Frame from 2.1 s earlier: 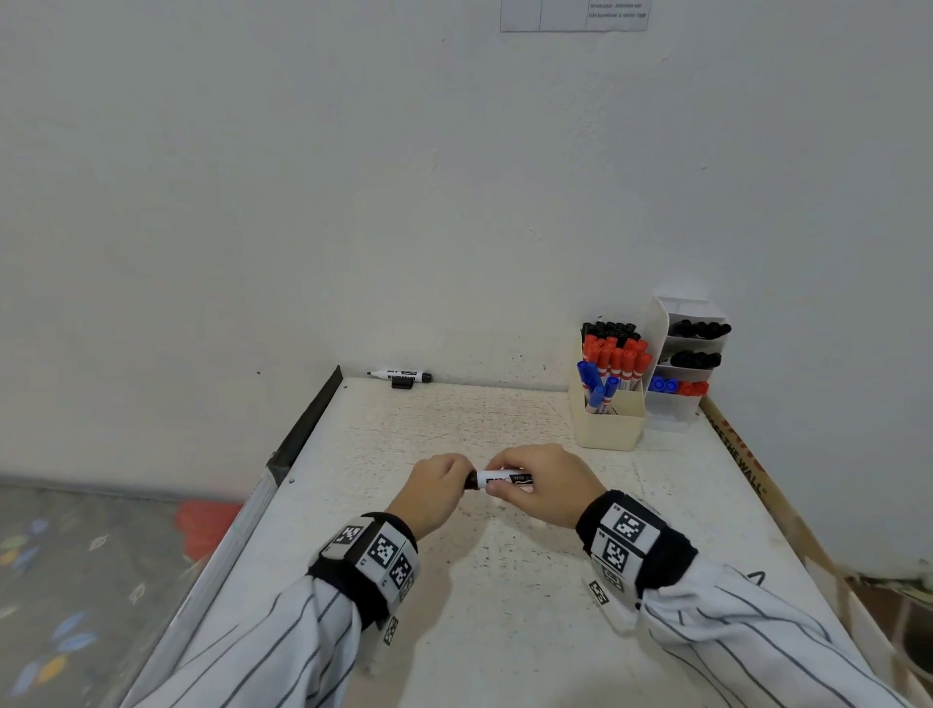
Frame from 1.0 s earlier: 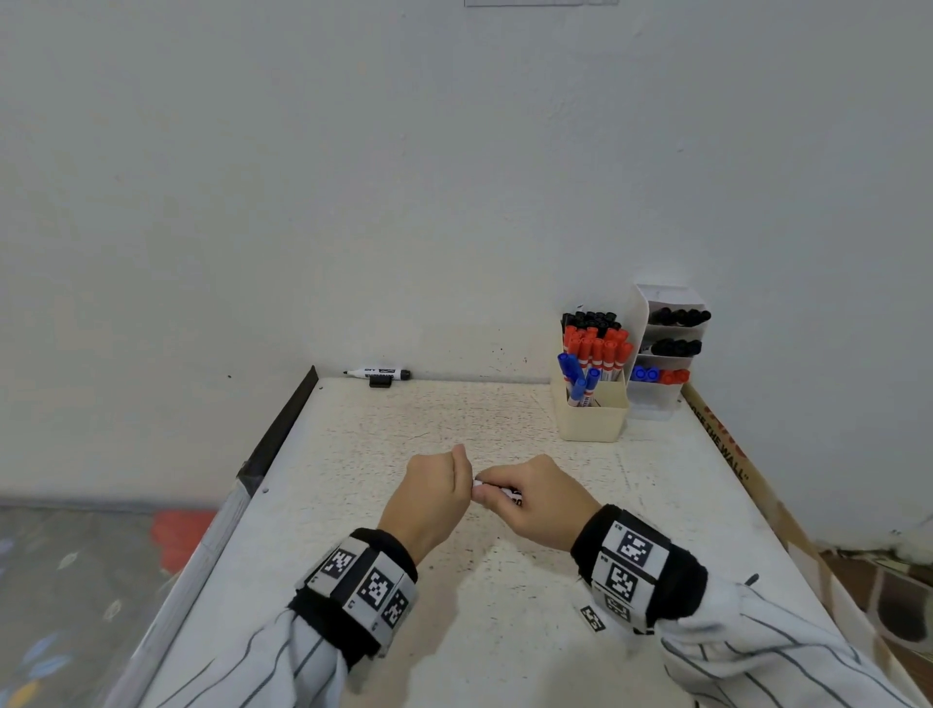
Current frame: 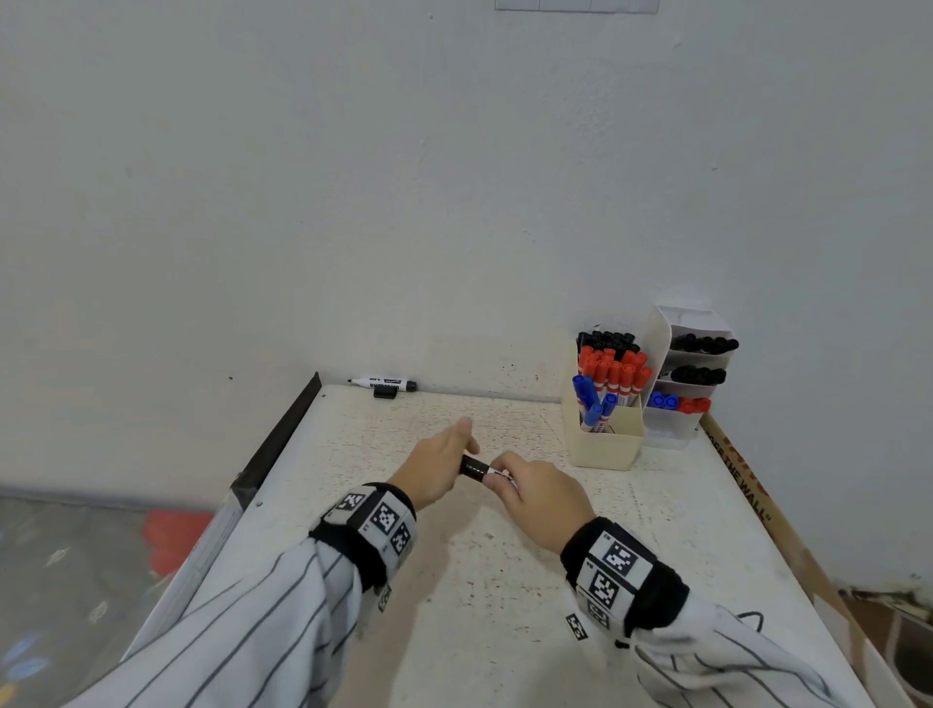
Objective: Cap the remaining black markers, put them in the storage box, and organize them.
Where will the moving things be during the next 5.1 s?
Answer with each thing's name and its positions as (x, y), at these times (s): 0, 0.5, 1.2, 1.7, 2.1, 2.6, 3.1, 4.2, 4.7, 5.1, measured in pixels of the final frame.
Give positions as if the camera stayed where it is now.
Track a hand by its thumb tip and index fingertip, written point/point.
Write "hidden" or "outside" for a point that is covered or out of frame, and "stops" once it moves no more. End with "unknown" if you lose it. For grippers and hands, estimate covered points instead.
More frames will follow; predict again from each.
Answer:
black whiteboard marker: (491, 473) (656, 374) (686, 369) (676, 372) (674, 372) hidden hidden hidden hidden hidden
black whiteboard marker: (383, 382) (383, 382) (383, 382) (383, 382) (383, 382) (383, 382) (383, 382) (457, 421) (490, 447) (496, 481)
black marker cap: (385, 393) (391, 399) (398, 406) (402, 415) (383, 420) (367, 423) (366, 426) (409, 428) (458, 450) (474, 480)
left hand: (467, 414)/(477, 456) (406, 404)/(397, 388) (391, 404)/(392, 403) (406, 418)/(398, 410) (388, 423)/(379, 414) (372, 427)/(363, 418) (370, 429)/(366, 421) (405, 433)/(414, 418) (451, 438)/(471, 435) (465, 450)/(468, 454)
right hand: (484, 467)/(490, 466) (650, 374)/(677, 338) (681, 374)/(706, 361) (675, 377)/(677, 367) (679, 386)/(675, 369) (521, 375)/(510, 381) (422, 401)/(410, 378) (454, 417)/(468, 416) (485, 449)/(493, 440) (474, 481)/(487, 482)

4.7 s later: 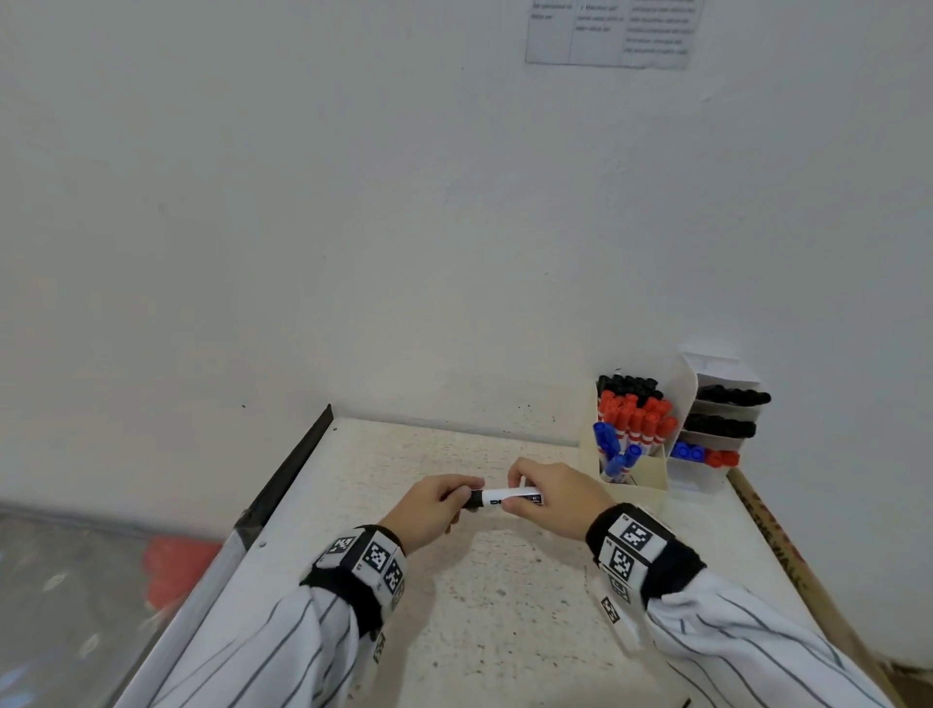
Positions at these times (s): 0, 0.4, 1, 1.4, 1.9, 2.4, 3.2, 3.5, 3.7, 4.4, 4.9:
black whiteboard marker: (506, 496) (512, 536) (541, 538) (549, 528) (595, 517) (756, 491) (836, 370) (768, 377) (762, 376) (747, 389) hidden
black marker cap: (472, 499) (489, 534) (520, 530) (533, 521) (581, 510) (764, 467) (878, 374) (797, 369) (786, 370) (752, 388) hidden
blue-capped marker: (628, 460) (628, 460) (628, 460) (628, 460) (628, 460) (628, 460) (628, 460) (628, 460) (628, 460) (628, 460) (652, 459)
left hand: (466, 485)/(486, 482) (480, 500)/(483, 503) (501, 480)/(510, 507) (521, 468)/(517, 522) (579, 463)/(583, 498) (640, 462)/(617, 423) (630, 465)/(636, 457) (631, 467)/(636, 458) (629, 467)/(637, 460) (620, 471)/(633, 454) (620, 475)/(629, 450)
right hand: (501, 499)/(509, 490) (490, 536)/(503, 535) (518, 544)/(525, 544) (529, 535)/(537, 538) (577, 512)/(573, 485) (746, 479)/(763, 438) (849, 372)/(862, 357) (794, 373)/(788, 353) (777, 376)/(778, 357) (769, 393)/(751, 377) (661, 471)/(664, 421)

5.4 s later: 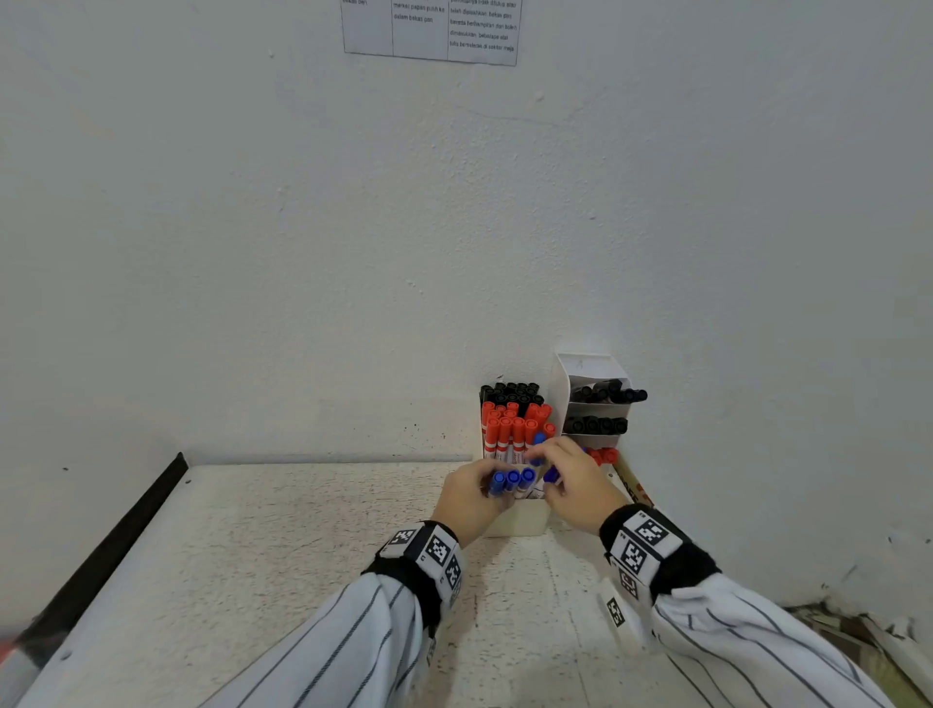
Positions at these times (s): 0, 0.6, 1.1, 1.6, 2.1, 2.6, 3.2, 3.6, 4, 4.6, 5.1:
black-capped marker with red label: hidden hidden hidden hidden hidden hidden hidden (608, 383) (613, 384) (652, 348) (542, 351)
left hand: (514, 492)/(516, 470) (494, 500)/(484, 452) (489, 505)/(494, 459) (490, 504)/(487, 458) (490, 503)/(492, 460) (491, 500)/(491, 461) (494, 504)/(494, 468) (494, 501)/(488, 468) stops
right hand: (548, 478)/(524, 455) (518, 400)/(501, 379) (485, 388)/(487, 393) (488, 402)/(508, 401) (489, 402)/(508, 393) (580, 410)/(570, 382) (590, 400)/(588, 379) (604, 390)/(596, 363) (625, 396)/(617, 373) (665, 325)/(666, 311) (555, 329)/(548, 320)

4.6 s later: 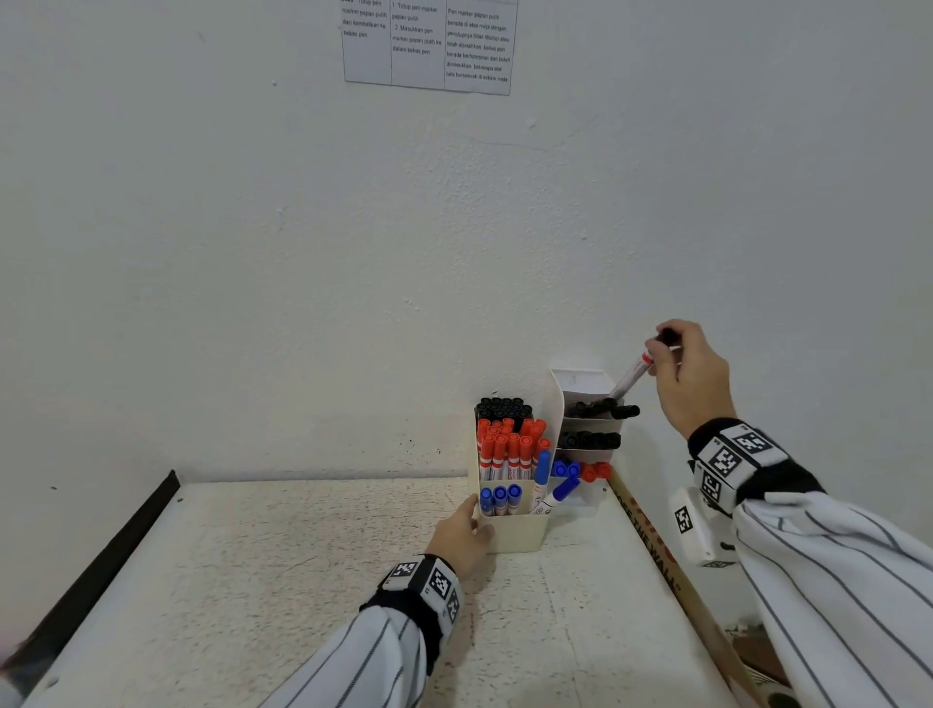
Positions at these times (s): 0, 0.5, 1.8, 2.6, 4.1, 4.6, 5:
black-capped marker with red label: (643, 365) (536, 368) (504, 358) (522, 358) (513, 367) (503, 362) (517, 363)
left hand: (488, 518)/(478, 487) (489, 515)/(478, 484) (494, 511)/(486, 473) (498, 514)/(471, 459) stops
right hand: (655, 342)/(655, 329) (549, 346)/(542, 337) (515, 326)/(499, 316) (545, 329)/(528, 324) (538, 333)/(523, 332) (506, 341)/(503, 333) (529, 338)/(518, 332)

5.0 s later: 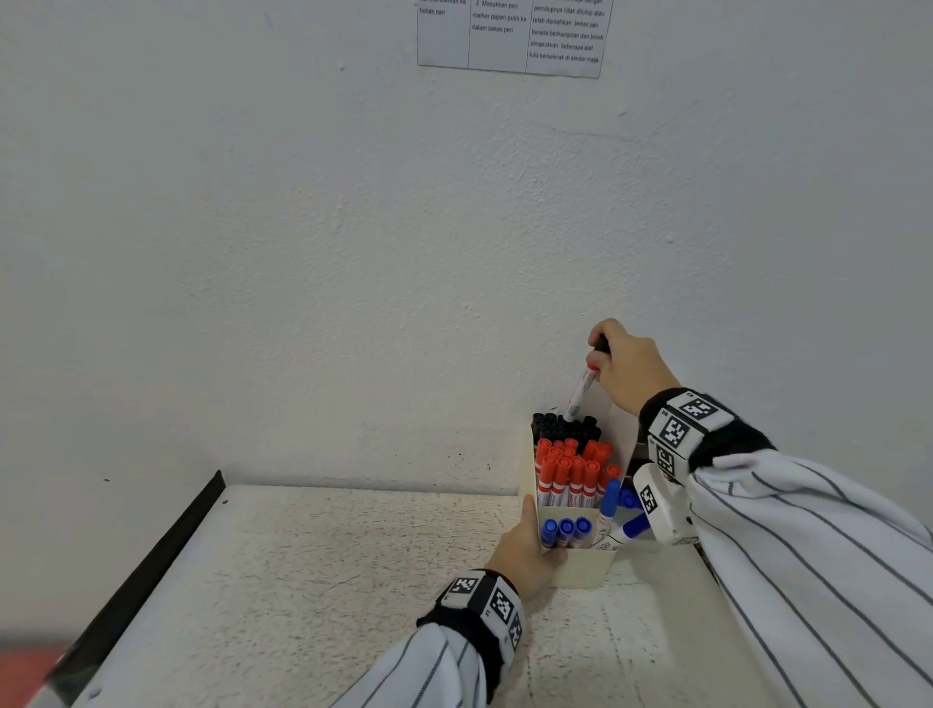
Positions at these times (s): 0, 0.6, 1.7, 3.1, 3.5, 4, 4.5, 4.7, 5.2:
black-capped marker with red label: (586, 380) (581, 388) (577, 403) (551, 372) (544, 385) (545, 407) (537, 416) stops
right hand: (602, 352)/(589, 345) (592, 358)/(587, 352) (590, 378)/(587, 366) (572, 338)/(558, 336) (559, 349)/(540, 346) (546, 380)/(555, 381) (542, 391)/(545, 396) stops

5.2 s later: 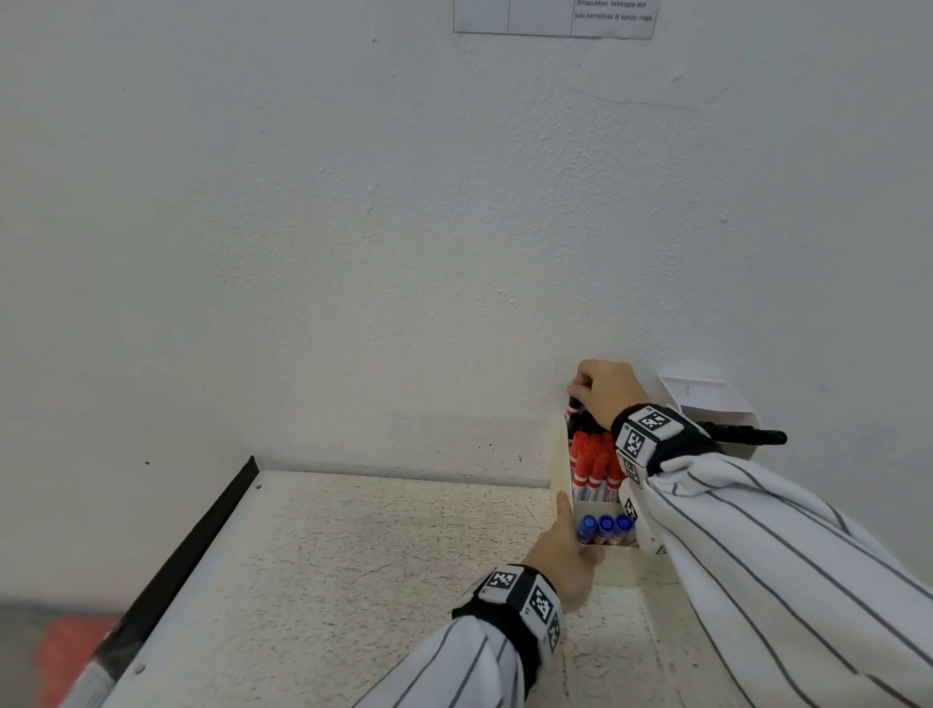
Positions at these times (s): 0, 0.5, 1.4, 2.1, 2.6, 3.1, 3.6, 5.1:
bunch of blue markers: (605, 527) (605, 527) (605, 527) (605, 527) (600, 525) (607, 517) (598, 509) (596, 518)
left hand: (599, 545)/(558, 485) (599, 546)/(558, 486) (598, 546)/(559, 487) (597, 546)/(559, 486) (616, 541)/(574, 484) (608, 529)/(605, 508) (622, 531)/(596, 489) (609, 555)/(586, 486)
right hand: (573, 381)/(579, 387) (574, 389)/(579, 396) (577, 394)/(579, 399) (591, 413)/(570, 400) (636, 405)/(621, 411) (665, 524)/(651, 471) (661, 516)/(633, 495) (640, 524)/(636, 459)

